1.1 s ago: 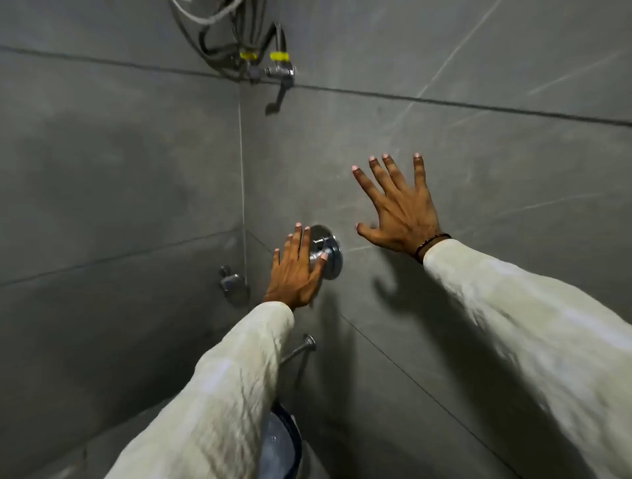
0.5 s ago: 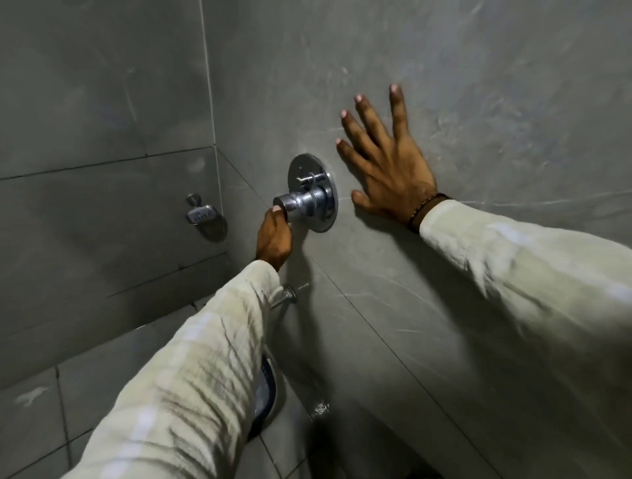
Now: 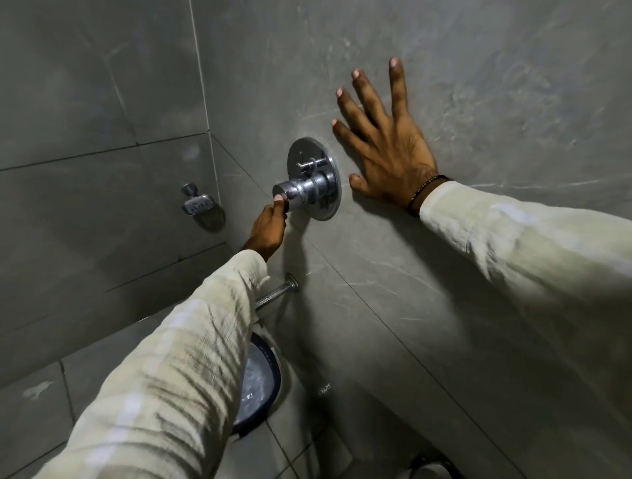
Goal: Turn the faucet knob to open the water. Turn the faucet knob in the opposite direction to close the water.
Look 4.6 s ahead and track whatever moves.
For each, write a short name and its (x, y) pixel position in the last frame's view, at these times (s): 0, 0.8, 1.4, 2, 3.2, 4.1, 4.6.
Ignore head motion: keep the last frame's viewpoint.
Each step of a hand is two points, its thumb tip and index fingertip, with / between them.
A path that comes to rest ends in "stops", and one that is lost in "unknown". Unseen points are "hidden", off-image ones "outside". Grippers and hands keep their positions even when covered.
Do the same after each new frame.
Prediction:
chrome faucet knob: (290, 194) (290, 193) (289, 193) (289, 192) (298, 181) (303, 184) (316, 184)
left hand: (278, 193)/(288, 212) (281, 193)/(282, 215) (282, 193)/(281, 215) (282, 192)/(279, 217) (302, 167)/(299, 157) (306, 182)/(302, 159) (320, 192)/(310, 152)

